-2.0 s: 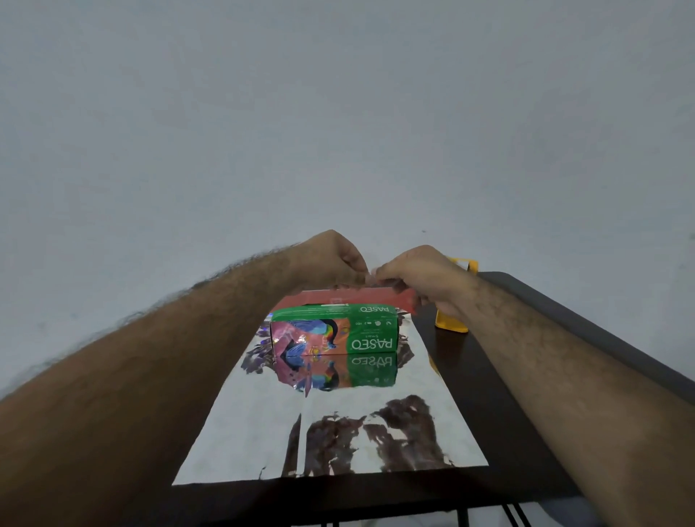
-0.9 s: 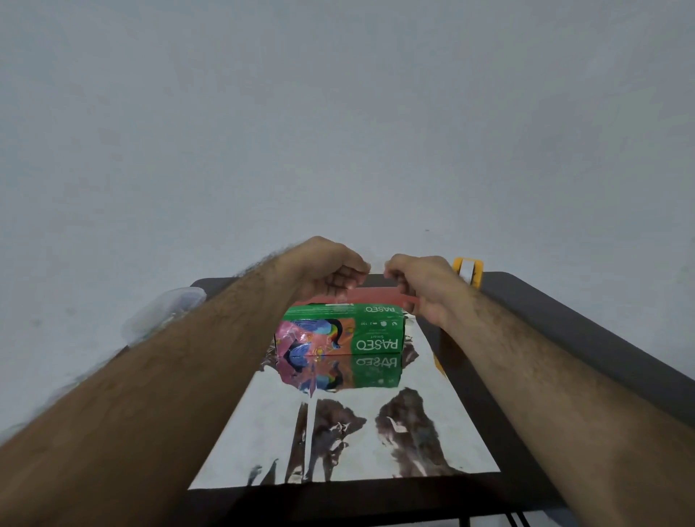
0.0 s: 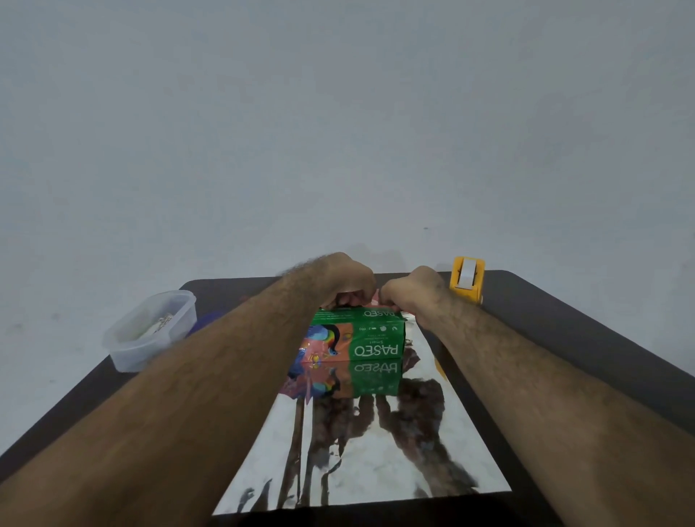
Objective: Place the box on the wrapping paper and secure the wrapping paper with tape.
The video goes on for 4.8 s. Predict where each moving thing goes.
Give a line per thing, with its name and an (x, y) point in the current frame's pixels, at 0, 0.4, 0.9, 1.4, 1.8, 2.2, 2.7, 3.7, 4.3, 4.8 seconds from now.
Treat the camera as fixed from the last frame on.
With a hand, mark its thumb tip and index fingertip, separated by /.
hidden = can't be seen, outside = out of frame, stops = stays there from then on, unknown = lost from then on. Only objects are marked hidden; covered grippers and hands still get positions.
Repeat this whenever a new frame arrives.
yellow tape dispenser: (467, 284) (467, 284) (467, 284) (467, 301) (479, 295) (483, 294) (480, 297) (468, 296) (466, 280) (466, 280)
piece of clear tape: hidden hidden hidden hidden hidden hidden (468, 281) hidden (410, 290) (324, 284)
left hand: (359, 303)/(362, 296) (364, 307)/(363, 303) (374, 301)/(360, 297) (369, 307)/(351, 296) (426, 264)/(411, 269) (457, 278)/(454, 283) (460, 284)/(458, 279) (452, 322)/(442, 315) (400, 293)/(400, 289) (312, 280)/(311, 281)
right hand: (381, 303)/(390, 302) (382, 302)/(397, 304) (385, 296)/(412, 299) (458, 285)/(471, 299) (462, 300)/(491, 283) (456, 305)/(482, 288) (456, 303)/(481, 287) (474, 328)/(478, 292) (416, 294)/(416, 297) (331, 283)/(329, 285)

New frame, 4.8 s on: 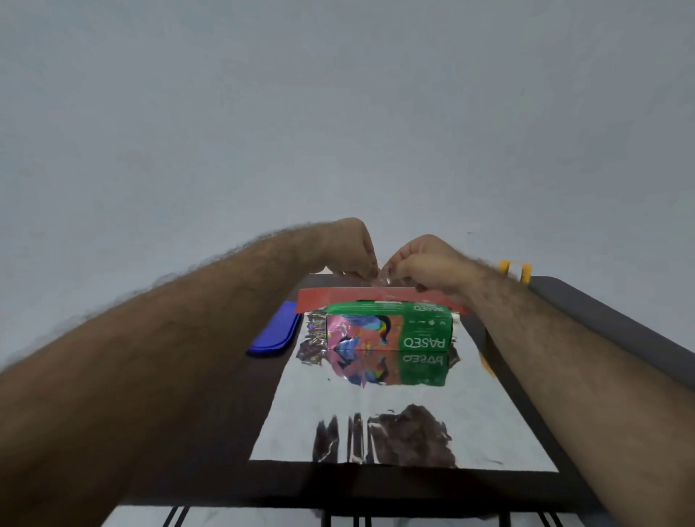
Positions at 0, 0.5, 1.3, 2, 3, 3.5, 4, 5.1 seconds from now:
green Paseo tissue box: (389, 328) (389, 328) (389, 328) (389, 328) (389, 328) (389, 328) (372, 326) (381, 315)
red and silver foil wrapping paper: (393, 391) (387, 391) (388, 396) (390, 394) (392, 396) (393, 395) (391, 390) (384, 369)
piece of clear tape: (381, 278) (361, 272) (347, 287) (348, 295) (359, 301) hidden hidden hidden
left hand: (370, 274)/(369, 275) (319, 295)/(336, 289) (328, 290)/(330, 301) (328, 291)/(332, 296) (345, 298)/(331, 302) (344, 296)/(333, 300) (361, 279)/(355, 280) (364, 344)/(365, 316)
right hand: (386, 277)/(386, 279) (371, 268)/(376, 273) (351, 289)/(356, 285) (359, 294)/(358, 291) (353, 308)/(374, 300) (378, 302)/(394, 291) (363, 311)/(384, 307) (384, 372)/(401, 334)

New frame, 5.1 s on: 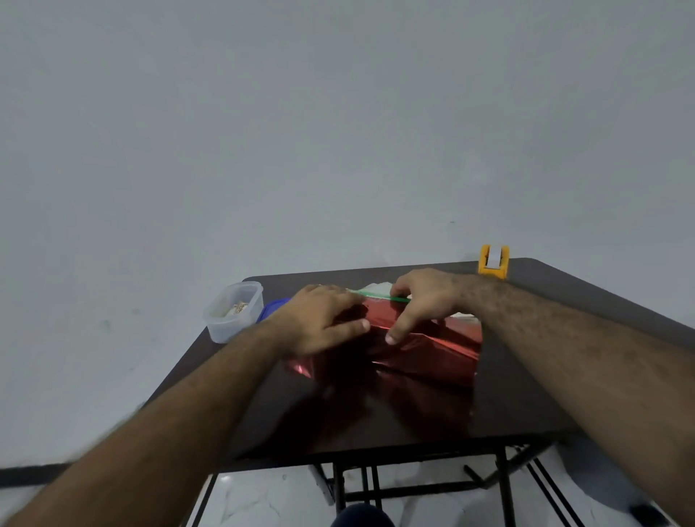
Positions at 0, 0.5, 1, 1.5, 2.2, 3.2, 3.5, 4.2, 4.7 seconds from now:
red and silver foil wrapping paper: (386, 346) (389, 335) (390, 343) (392, 355) (385, 327) (392, 341) (391, 343) (394, 330) (400, 334)
left hand: (368, 321)/(365, 299) (354, 272)/(355, 285) (363, 307)/(358, 306) (322, 296)/(323, 288) (304, 294)/(302, 275) (304, 330)/(310, 301) (303, 337)/(294, 323) (293, 310)/(291, 303) (282, 328)/(295, 297)
right hand: (387, 344)/(398, 313) (397, 280)/(405, 281) (389, 308)/(398, 309) (412, 296)/(405, 283) (435, 275)/(437, 267) (485, 299)/(478, 290) (484, 304)/(482, 297) (472, 277)/(471, 269) (472, 274)/(476, 266)

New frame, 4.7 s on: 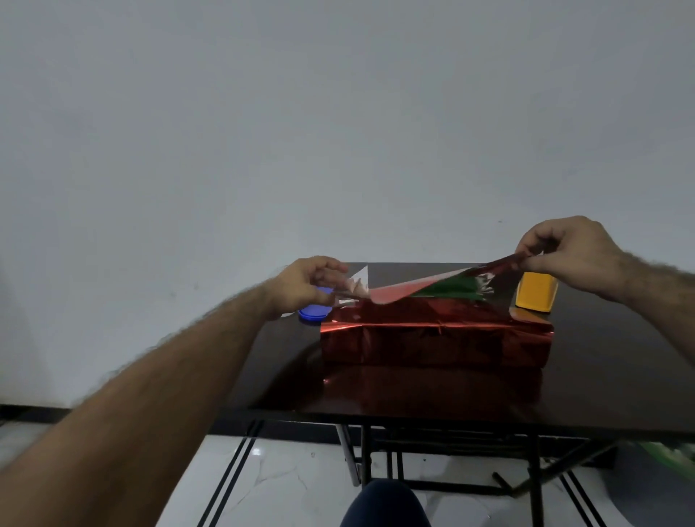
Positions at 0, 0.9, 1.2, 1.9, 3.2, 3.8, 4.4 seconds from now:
red and silver foil wrapping paper: (437, 322) (433, 331) (431, 334) (413, 333) (421, 298) stops
left hand: (326, 306)/(339, 280) (366, 316)/(375, 321) (358, 329)/(371, 323) (383, 313)/(372, 317) (412, 303)/(411, 294) stops
right hand: (515, 269)/(519, 260) (539, 334)/(534, 323) (529, 367)/(536, 355) (435, 330)/(437, 317) (439, 304)/(431, 294) (439, 298)/(443, 290) (549, 256)/(550, 265)

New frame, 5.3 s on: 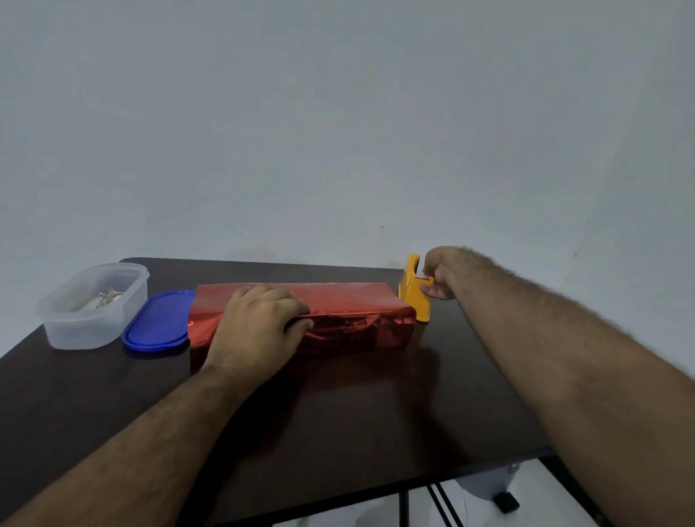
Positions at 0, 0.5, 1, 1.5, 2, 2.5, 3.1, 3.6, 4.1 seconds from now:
piece of clear tape: hidden hidden hidden hidden hidden hidden (359, 254) (335, 278) (324, 309)
left hand: (308, 320)/(305, 307) (307, 320)/(305, 305) (307, 319)/(303, 305) (306, 319)/(303, 306) (308, 317)/(303, 307) (307, 317)/(303, 304) (336, 271)/(336, 246) (295, 288)/(309, 270) (302, 311)/(303, 295)

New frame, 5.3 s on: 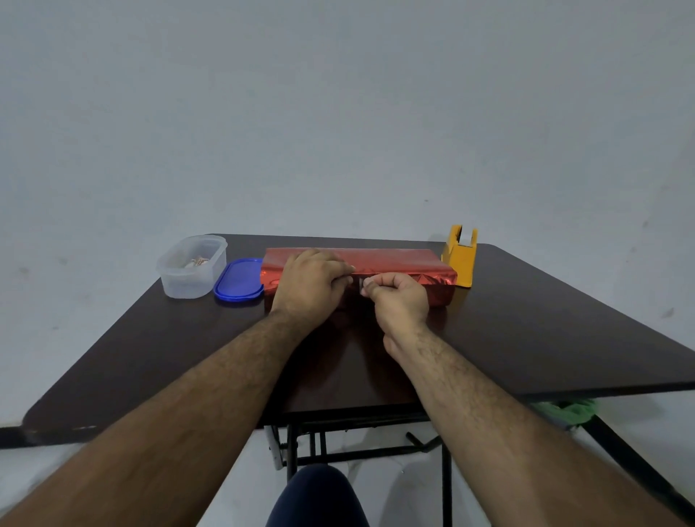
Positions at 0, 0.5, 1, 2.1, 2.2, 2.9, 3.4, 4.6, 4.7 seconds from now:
left hand: (347, 272)/(350, 261) (347, 272)/(349, 260) (347, 272)/(349, 260) (344, 275)/(347, 266) (344, 275)/(347, 267) (341, 282)/(345, 262) (340, 293)/(339, 248) (376, 277)/(375, 265) (376, 276)/(376, 265)
right hand: (366, 285)/(368, 283) (364, 277)/(365, 288) (365, 275)/(371, 293) (367, 261)/(380, 285) (375, 255)/(383, 283) (368, 295)/(382, 296) (363, 291)/(376, 259) (472, 232)/(473, 247) (468, 234)/(471, 245)

